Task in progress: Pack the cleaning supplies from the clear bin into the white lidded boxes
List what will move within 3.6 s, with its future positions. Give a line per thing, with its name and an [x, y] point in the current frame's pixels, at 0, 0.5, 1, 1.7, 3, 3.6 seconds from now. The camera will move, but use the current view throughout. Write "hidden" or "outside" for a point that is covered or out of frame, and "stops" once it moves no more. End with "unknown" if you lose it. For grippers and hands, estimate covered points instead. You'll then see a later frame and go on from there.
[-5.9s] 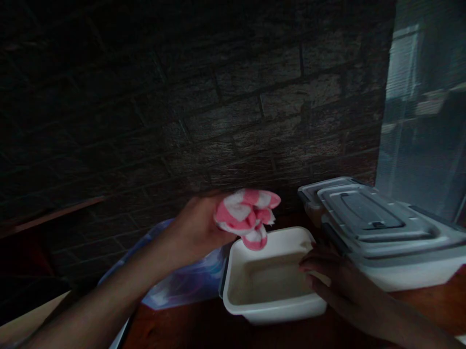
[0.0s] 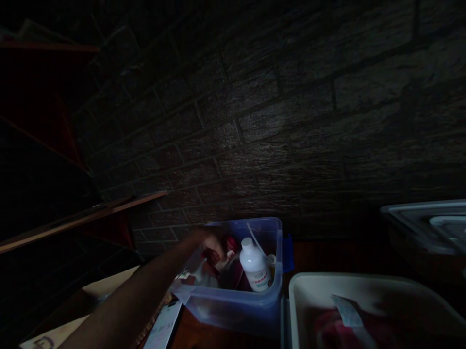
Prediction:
pink and white striped cloth: [353, 330] [353, 330] [353, 330] [353, 330] outside [337, 333]
red twine roll with label: hidden [185, 210] [291, 247] [391, 279] hidden outside

